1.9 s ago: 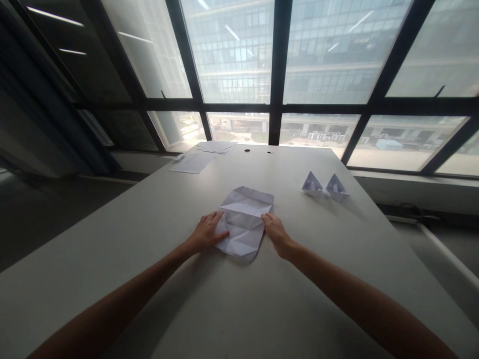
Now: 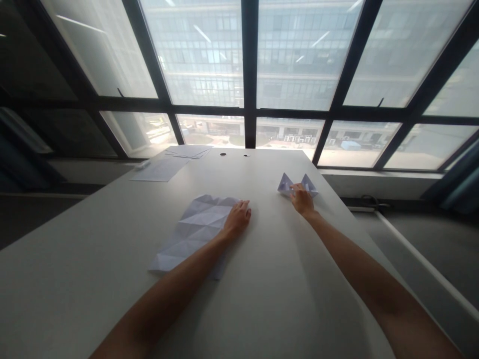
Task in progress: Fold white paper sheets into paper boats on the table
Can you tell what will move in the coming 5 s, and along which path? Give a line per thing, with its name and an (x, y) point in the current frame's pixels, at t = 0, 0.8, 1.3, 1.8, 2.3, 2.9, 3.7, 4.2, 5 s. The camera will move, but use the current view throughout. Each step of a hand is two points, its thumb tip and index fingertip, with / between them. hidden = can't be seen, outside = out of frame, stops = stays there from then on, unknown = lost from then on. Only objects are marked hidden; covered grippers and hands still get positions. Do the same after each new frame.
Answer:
white folded paper boat: (286, 185) (261, 233) (266, 237) (268, 224) (275, 225) (273, 214) (279, 213) (284, 206) (270, 221)
left hand: (250, 209)/(250, 202) (266, 221)/(269, 209) (270, 225)/(267, 224) (252, 203)/(257, 208) (273, 220)/(265, 201) (264, 211)/(260, 218) (278, 232)/(273, 232) (260, 209)/(258, 213) (265, 213)/(264, 216)
right hand: (293, 194)/(289, 187) (270, 222)/(268, 212) (274, 224)/(268, 228) (282, 215)/(281, 224) (287, 214)/(282, 213) (291, 213)/(284, 207) (295, 211)/(289, 203) (305, 205)/(301, 209) (290, 210)/(295, 208)

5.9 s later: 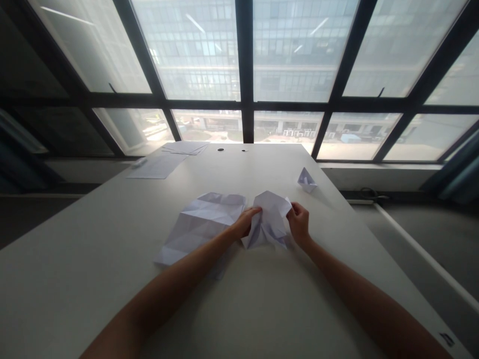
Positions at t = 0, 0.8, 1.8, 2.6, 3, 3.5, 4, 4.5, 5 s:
white folded paper boat: (268, 219) (264, 201) (244, 197) (180, 238) (175, 240) (178, 237) stops
left hand: (261, 209)/(264, 209) (252, 198)/(254, 197) (223, 205)/(229, 204) (161, 258)/(167, 252) (165, 265)/(167, 240) (171, 272)/(186, 255) (208, 280)/(222, 261) (220, 281)/(233, 255) (222, 233)/(223, 217)
right hand: (286, 205)/(285, 211) (291, 201)/(292, 199) (298, 187)/(300, 187) (241, 200)/(242, 201) (237, 201)/(236, 192) (213, 235)/(211, 220) (219, 219)/(220, 206) (228, 203)/(227, 192) (233, 196)/(232, 189)

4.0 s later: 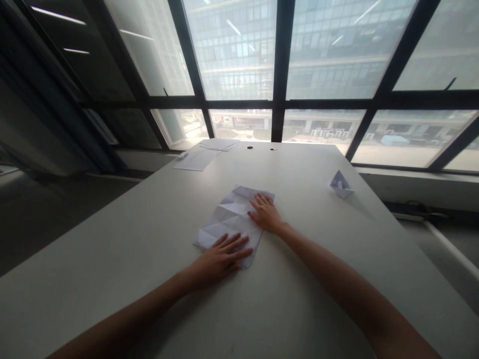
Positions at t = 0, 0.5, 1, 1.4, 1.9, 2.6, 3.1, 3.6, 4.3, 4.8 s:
white folded paper boat: (341, 184) (341, 184) (341, 184) (341, 184) (341, 184) (341, 184) (342, 181) (336, 182) (294, 220) (299, 222)
left hand: (239, 266)/(252, 251) (249, 269)/(263, 248) (252, 225)/(252, 211) (241, 222)/(242, 212) (278, 198)/(275, 204) (269, 194)/(267, 200) (268, 195)/(268, 202) (265, 194)/(267, 199) (286, 215)/(293, 205) (287, 219)/(295, 203)
right hand: (249, 212)/(249, 200) (257, 198)/(257, 188) (263, 192)/(262, 185) (243, 232)/(243, 219) (243, 236)/(245, 222) (242, 259)/(238, 242) (334, 197)/(334, 187) (340, 195)/(336, 195) (303, 215)/(299, 219) (310, 209)/(308, 215)

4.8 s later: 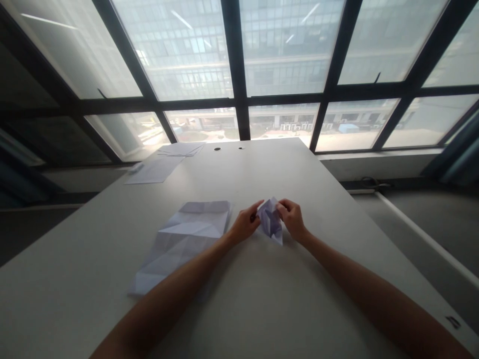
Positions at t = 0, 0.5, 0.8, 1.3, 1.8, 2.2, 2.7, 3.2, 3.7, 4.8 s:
white folded paper boat: (270, 219) (270, 217) (266, 212) (271, 205) (269, 213) (267, 213) (265, 213) (269, 208) (278, 212) (288, 249)
left hand: (258, 219)/(264, 201) (253, 206)/(251, 198) (253, 205)/(255, 204) (259, 211)/(255, 192) (256, 214)/(259, 197) (254, 209)/(258, 196) (250, 202)/(248, 192) (253, 205)/(241, 188) (249, 201)/(249, 198) (276, 245)/(284, 225)
right hand: (277, 204)/(277, 210) (289, 197)/(289, 200) (276, 208)/(272, 201) (284, 202)/(279, 203) (287, 200)/(291, 210) (287, 201)/(291, 211) (287, 201)/(292, 213) (295, 197)/(299, 210) (313, 205)/(315, 217) (290, 215)/(283, 208)

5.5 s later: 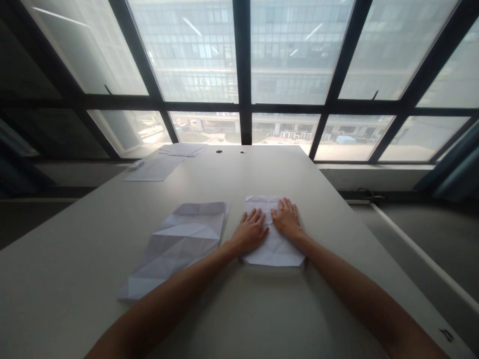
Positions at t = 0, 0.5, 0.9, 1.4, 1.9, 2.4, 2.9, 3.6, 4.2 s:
left hand: (266, 227)/(265, 213) (265, 228)/(266, 214) (270, 236)/(272, 219) stops
right hand: (274, 209)/(281, 200) (275, 254)/(268, 233) (278, 237)/(276, 221) (274, 224)/(272, 212) (283, 219)/(285, 208) (274, 226)/(269, 212) (282, 220)/(284, 208) (270, 229)/(268, 214) (280, 220)/(284, 208)

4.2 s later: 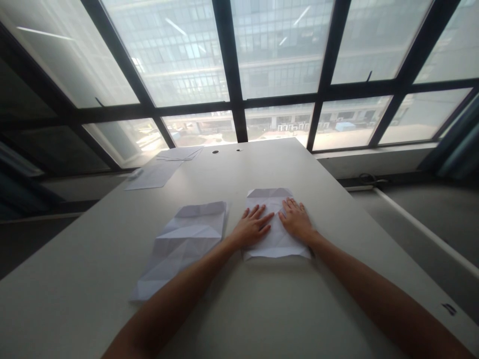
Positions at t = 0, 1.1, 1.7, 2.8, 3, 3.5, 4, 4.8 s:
right hand: (280, 213)/(283, 201) (285, 210)/(287, 200) (269, 223)/(262, 208) (287, 208)/(283, 197) (272, 220)/(264, 207) (273, 219)/(272, 206) (272, 223)/(273, 206) (280, 213)/(277, 214)

